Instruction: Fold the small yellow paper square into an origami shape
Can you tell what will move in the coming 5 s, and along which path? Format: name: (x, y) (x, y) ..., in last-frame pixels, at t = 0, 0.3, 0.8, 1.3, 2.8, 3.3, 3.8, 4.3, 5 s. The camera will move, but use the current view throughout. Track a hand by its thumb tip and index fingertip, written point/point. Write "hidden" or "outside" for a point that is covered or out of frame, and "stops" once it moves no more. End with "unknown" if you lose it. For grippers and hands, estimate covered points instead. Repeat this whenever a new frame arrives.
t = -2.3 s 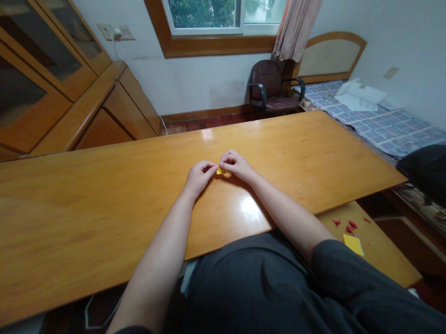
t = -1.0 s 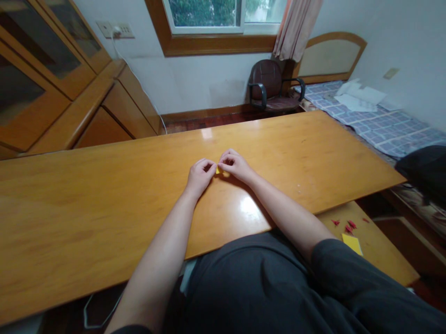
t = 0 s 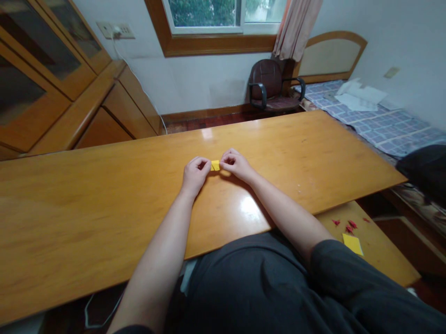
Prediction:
left hand: (210, 163)/(210, 168) (208, 163)/(209, 167) (210, 163)/(210, 166) (212, 163)/(213, 159) (214, 168)/(217, 165) (218, 169)/(218, 167) stops

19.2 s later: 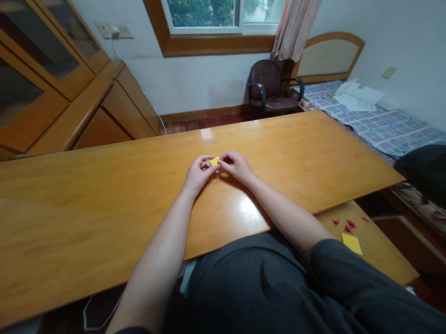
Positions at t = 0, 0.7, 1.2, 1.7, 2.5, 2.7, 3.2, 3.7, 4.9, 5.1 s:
left hand: (218, 167)/(214, 160) (219, 168)/(214, 161) (219, 168)/(215, 168) (219, 168)/(214, 167) (221, 166)/(216, 169) (221, 166)/(216, 170) (218, 164)/(215, 169) (217, 164)/(215, 169) (217, 165)/(214, 166) (216, 165)/(214, 164)
right hand: (219, 162)/(220, 164) (219, 162)/(220, 162) (218, 163)/(220, 163) (218, 163)/(221, 160) (218, 163)/(222, 161) (219, 162)/(223, 160) (220, 159)/(223, 158) (220, 161)/(220, 159) (224, 157)/(231, 156) (224, 156)/(232, 156)

